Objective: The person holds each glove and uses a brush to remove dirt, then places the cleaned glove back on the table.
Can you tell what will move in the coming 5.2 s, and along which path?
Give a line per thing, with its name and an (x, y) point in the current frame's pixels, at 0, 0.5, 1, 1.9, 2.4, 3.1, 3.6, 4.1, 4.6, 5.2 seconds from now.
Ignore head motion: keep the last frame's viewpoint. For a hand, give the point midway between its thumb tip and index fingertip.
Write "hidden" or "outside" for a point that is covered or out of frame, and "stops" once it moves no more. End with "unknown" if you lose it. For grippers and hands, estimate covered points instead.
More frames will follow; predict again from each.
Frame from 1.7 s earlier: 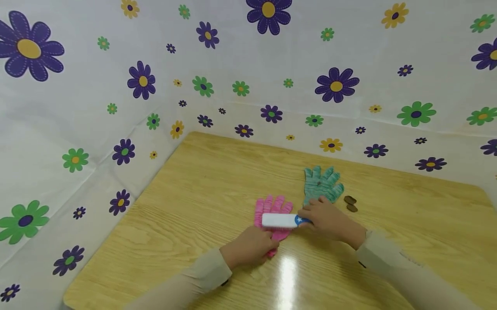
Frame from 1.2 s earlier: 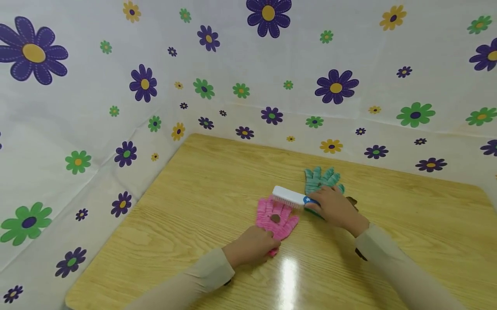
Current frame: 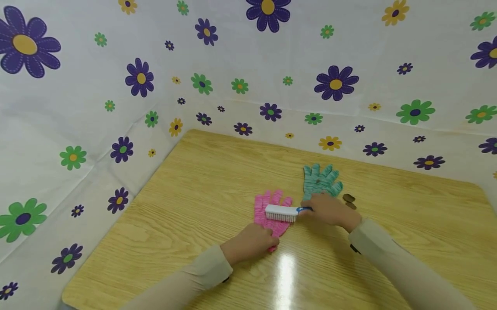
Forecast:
pink knit glove: (272, 216) (274, 215) (266, 214) (269, 216) (269, 216) (270, 216) (271, 216) (271, 213) (273, 180) (267, 205)
white brush with blue handle: (287, 212) (289, 194) (284, 211) (287, 206) (288, 209) (282, 196) (294, 189) (316, 218) (336, 212) (335, 212)
larger brown dirt clump: hidden hidden hidden hidden hidden hidden hidden hidden (277, 184) (271, 201)
left hand: (261, 241) (260, 237) (262, 242) (260, 242) (260, 243) (260, 239) (259, 243) (262, 239) (254, 191) (242, 215)
right hand: (294, 212) (293, 199) (290, 210) (292, 203) (293, 205) (285, 198) (297, 194) (322, 221) (341, 217) (340, 217)

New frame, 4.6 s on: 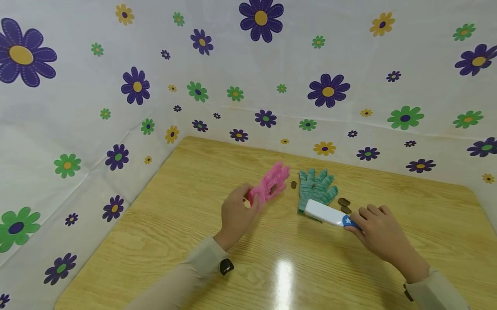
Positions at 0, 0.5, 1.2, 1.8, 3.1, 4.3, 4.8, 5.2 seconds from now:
pink knit glove: (269, 185) (263, 210) (267, 209) (269, 212) (270, 214) (264, 218) stops
white brush with blue handle: (331, 215) (330, 215) (325, 218) (326, 216) (311, 215) (278, 218) (276, 226) (283, 209)
larger brown dirt clump: (273, 189) (267, 207) (268, 210) (269, 216) stops
left hand: (250, 196) (238, 220) (250, 229) (257, 230) (262, 234) (254, 244) stops
right hand: (336, 221) (335, 221) (331, 222) (331, 222) (316, 218) (283, 216) (283, 222) (288, 210)

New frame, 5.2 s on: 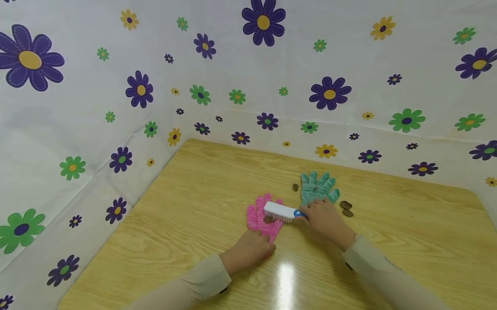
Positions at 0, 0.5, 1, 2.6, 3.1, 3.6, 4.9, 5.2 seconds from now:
white brush with blue handle: (285, 211) (281, 226) (283, 209) (282, 223) (286, 211) (282, 222) (297, 200) (282, 228)
right hand: (290, 213) (288, 225) (286, 210) (290, 216) (291, 213) (288, 217) (299, 207) (289, 224)

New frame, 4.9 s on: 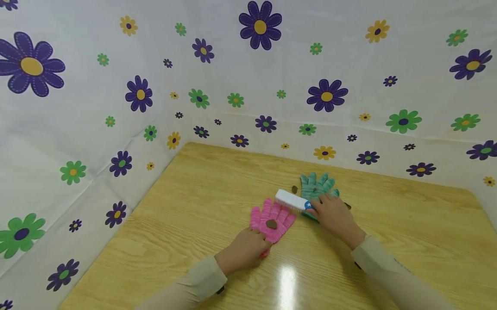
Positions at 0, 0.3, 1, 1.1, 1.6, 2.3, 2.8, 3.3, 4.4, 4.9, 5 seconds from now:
white brush with blue handle: (296, 201) (281, 230) (283, 232) (282, 229) (286, 202) (278, 220) (282, 207) (284, 229) (284, 214) (282, 225) (283, 221)
right hand: (298, 208) (289, 225) (290, 231) (289, 228) (290, 207) (285, 220) (286, 209) (291, 226) (291, 216) (290, 224) (290, 222)

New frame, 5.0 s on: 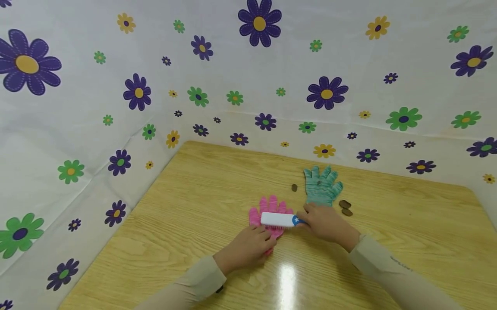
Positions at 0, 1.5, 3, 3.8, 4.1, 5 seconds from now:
white brush with blue handle: (283, 220) (289, 206) (284, 218) (293, 193) (285, 205) (335, 181)
larger brown dirt clump: (271, 221) (271, 221) hidden (283, 199) (285, 197) (291, 190)
right hand: (290, 220) (293, 212) (292, 218) (295, 199) (291, 209) (336, 193)

